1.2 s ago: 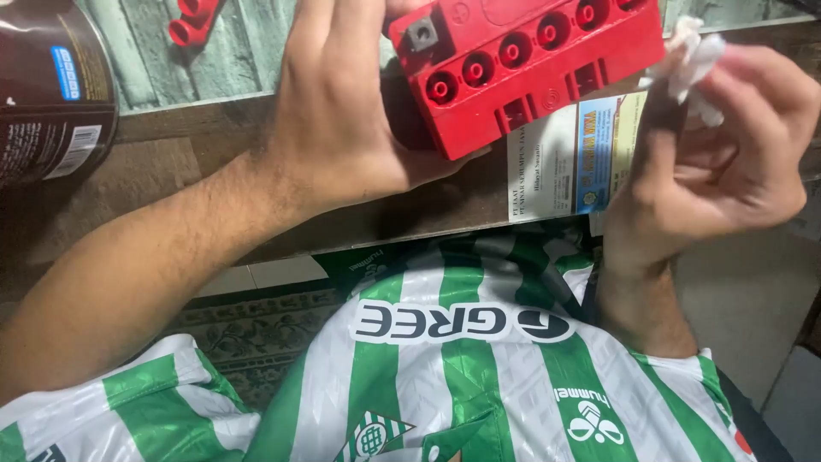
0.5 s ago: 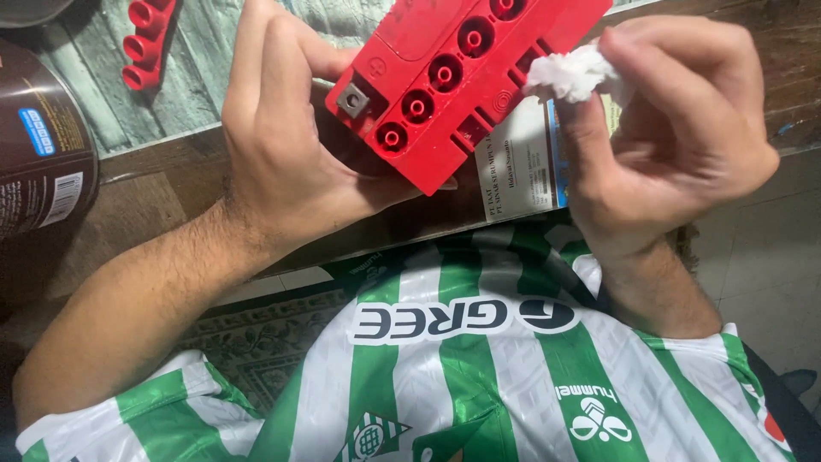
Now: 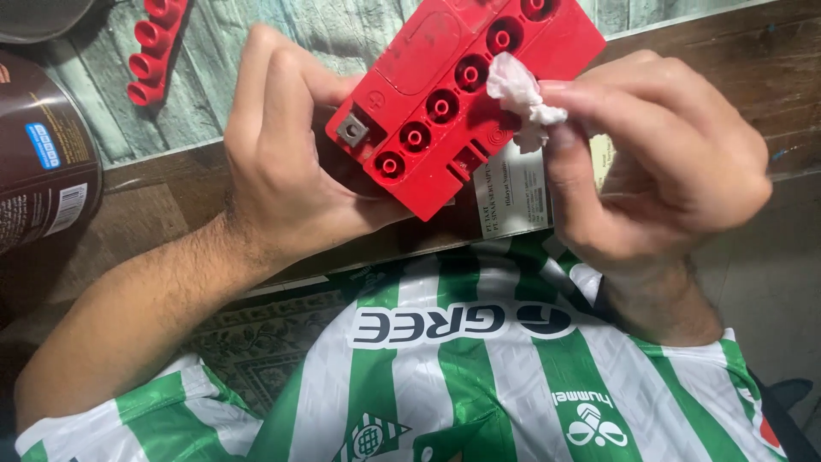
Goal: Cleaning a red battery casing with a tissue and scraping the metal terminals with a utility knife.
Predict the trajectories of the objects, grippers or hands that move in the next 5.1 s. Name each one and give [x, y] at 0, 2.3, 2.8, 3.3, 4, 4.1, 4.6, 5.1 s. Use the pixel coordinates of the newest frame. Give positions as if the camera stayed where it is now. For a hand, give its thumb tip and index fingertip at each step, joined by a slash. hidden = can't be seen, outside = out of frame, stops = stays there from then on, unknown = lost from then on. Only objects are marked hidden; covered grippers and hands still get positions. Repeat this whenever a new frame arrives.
red battery: [462, 87] [451, 97] [451, 100] [456, 99] [459, 99] [460, 95] [461, 97] [461, 103]
crumpled white tissue: [523, 100] hidden hidden [526, 138] [544, 131] [530, 130] [594, 132] [521, 113]
left hand: [460, 149]/[336, 118] [436, 144]/[330, 123] [442, 159]/[333, 120] [446, 153]/[333, 119] [442, 146]/[328, 119] [449, 150]/[332, 114] [444, 145]/[333, 119] [442, 143]/[333, 121]

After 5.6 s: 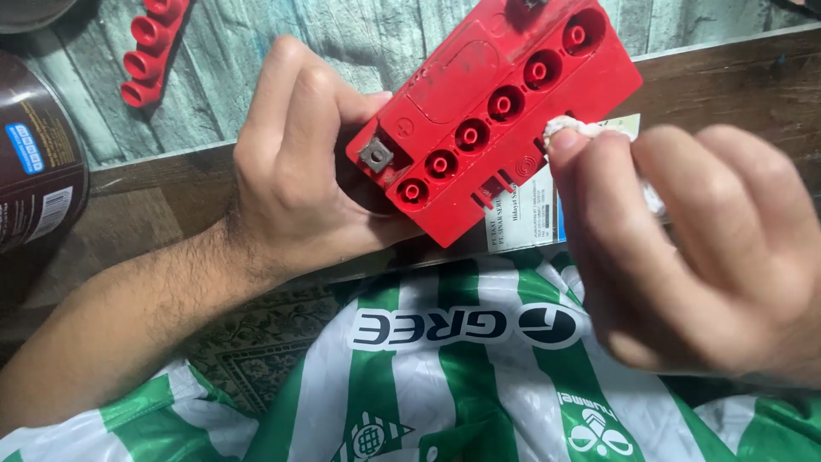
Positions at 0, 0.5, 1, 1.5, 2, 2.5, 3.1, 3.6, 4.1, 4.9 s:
crumpled white tissue: [575, 132] [561, 129] [623, 137] [600, 136] [606, 190] [594, 142] [494, 207] [585, 126] [605, 158] [594, 153]
left hand: [471, 161]/[355, 128] [475, 170]/[362, 135] [473, 168]/[363, 132] [464, 160]/[361, 132] [471, 169]/[359, 137] [471, 169]/[359, 137] [478, 187]/[360, 133] [468, 171]/[358, 144] [478, 170]/[362, 134] [481, 171]/[361, 139]
right hand: [553, 151]/[595, 149] [614, 154]/[571, 119] [646, 163]/[649, 134] [603, 119]/[641, 70] [602, 199]/[617, 166] [590, 157]/[636, 126] [512, 210]/[469, 214] [623, 134]/[586, 122] [614, 151]/[619, 139] [603, 143]/[616, 133]

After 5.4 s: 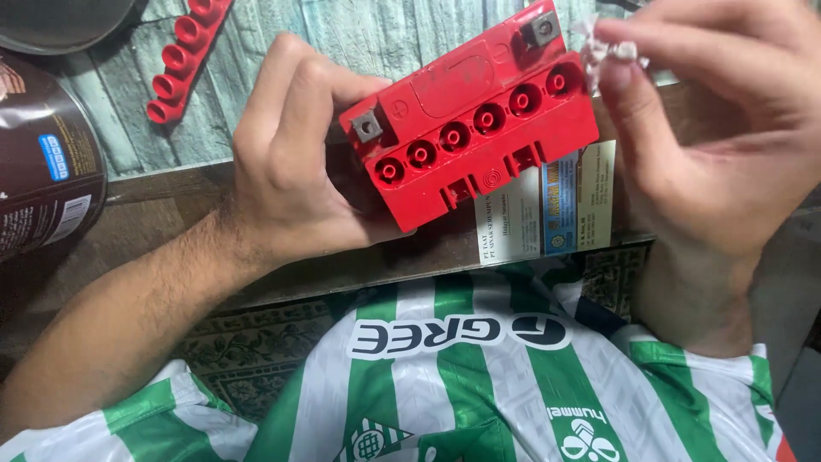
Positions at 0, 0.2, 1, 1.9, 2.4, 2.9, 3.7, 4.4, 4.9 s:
red battery: [472, 121] [470, 116] [484, 115] [483, 121] [473, 128] [469, 119] [463, 131] [449, 122] [448, 120]
crumpled white tissue: [605, 54] [614, 92] [560, 213] [626, 168] [643, 142] [402, 269] [573, 183] [559, 175] [621, 79]
left hand: [446, 149]/[373, 103] [451, 162]/[363, 98] [451, 185]/[414, 95] [437, 166]/[356, 63] [462, 186]/[351, 71] [451, 175]/[327, 56] [456, 199]/[348, 73] [457, 149]/[341, 72] [461, 180]/[345, 20]
right hand: [608, 41]/[613, 21] [613, 89]/[615, 69] [556, 225]/[567, 225] [629, 165]/[634, 188] [645, 148]/[675, 148] [400, 296]/[395, 288] [586, 207]/[598, 179] [566, 187]/[581, 170] [628, 121]/[656, 77]

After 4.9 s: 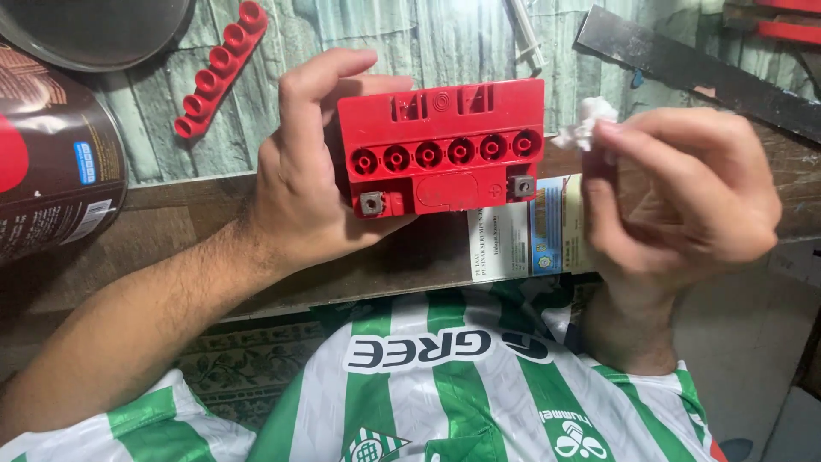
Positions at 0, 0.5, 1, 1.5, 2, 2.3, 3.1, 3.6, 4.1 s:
red battery: [443, 149] [443, 149] [445, 148] [444, 150] [441, 149] [441, 149] [439, 149] [432, 146] [423, 157]
crumpled white tissue: [588, 123] [549, 164] [537, 171] [539, 162] [536, 186] [522, 172] [512, 173] [554, 93] hidden
left hand: [452, 201]/[361, 65] [453, 187]/[366, 51] [457, 201]/[368, 52] [453, 192]/[368, 52] [452, 195]/[365, 53] [453, 190]/[365, 53] [444, 199]/[353, 59] [435, 218]/[355, 56] [346, 89]/[339, 41]
right hand: [595, 158]/[615, 123] [569, 177]/[595, 143] [559, 170]/[564, 137] [574, 159]/[560, 162] [567, 175]/[531, 199] [538, 171]/[527, 183] [492, 195]/[507, 193] [555, 81]/[571, 87] [443, 44]/[423, 72]

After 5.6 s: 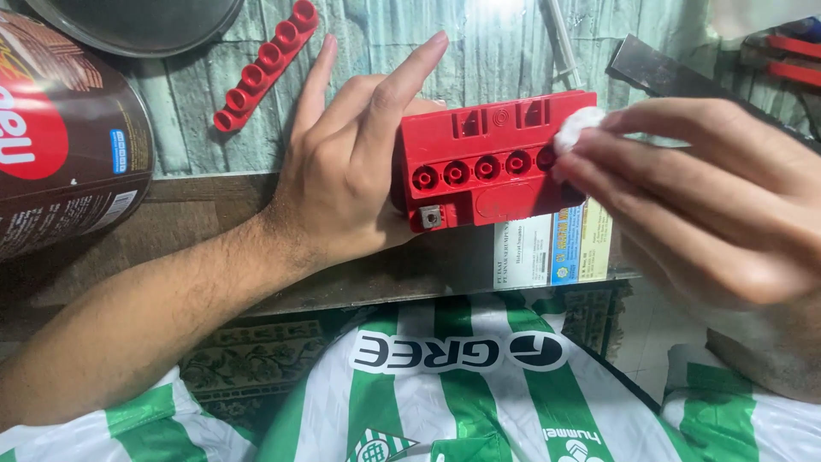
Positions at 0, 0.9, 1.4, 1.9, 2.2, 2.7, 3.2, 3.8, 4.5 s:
red battery: [498, 162] [503, 130] [485, 110] [476, 99] [483, 100] [480, 102] [471, 107] [466, 112] [465, 115]
crumpled white tissue: [579, 130] [589, 169] [599, 162] [622, 98] stops
flat metal blade: [699, 82] [699, 82] [699, 82] [699, 82] [699, 84] [782, 91] [643, 256] [582, 192] [615, 186]
left hand: [487, 218]/[426, 49] [486, 191]/[429, 42] [470, 147]/[440, 28] [467, 149]/[414, 14] [478, 152]/[414, 11] [481, 155]/[411, 14] [479, 170]/[411, 53] [460, 137]/[402, 58] [461, 139]/[400, 63]
right hand: [599, 181]/[564, 171] [607, 186]/[611, 159] [620, 173]/[615, 160] unknown

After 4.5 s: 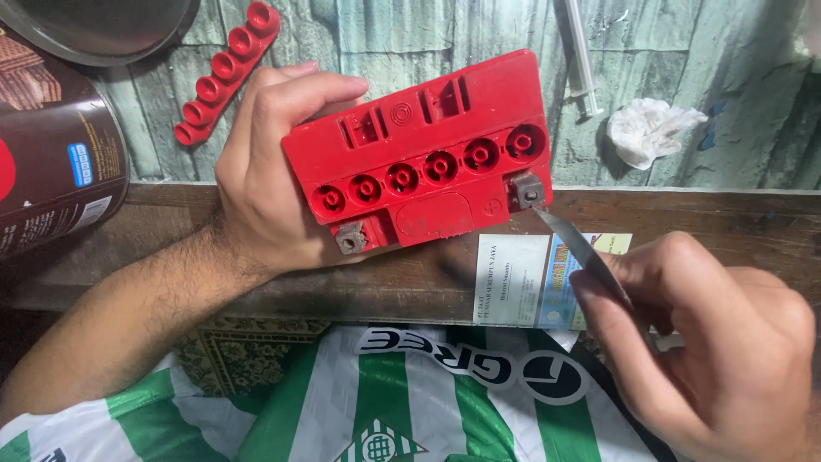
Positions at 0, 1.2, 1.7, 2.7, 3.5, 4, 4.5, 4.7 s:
red battery: [421, 158] [421, 149] [424, 147] [423, 148] [422, 147] [427, 145] [431, 148] [436, 146]
flat metal blade: [598, 269] [558, 265] [582, 276] [573, 283] [543, 263] [550, 249] [535, 245] [560, 262]
left hand: [411, 189]/[345, 89] [421, 163]/[348, 82] [441, 209]/[351, 83] [429, 172]/[351, 79] [429, 164]/[351, 78] [437, 189]/[356, 83] [437, 213]/[360, 86] [436, 214]/[363, 85]
right hand: [588, 280]/[614, 294] [562, 305]/[566, 276] [569, 291]/[586, 306] [553, 296]/[575, 314] [540, 303]/[552, 287] [540, 276]/[543, 265] [525, 293]/[537, 266] [559, 297]/[567, 310]

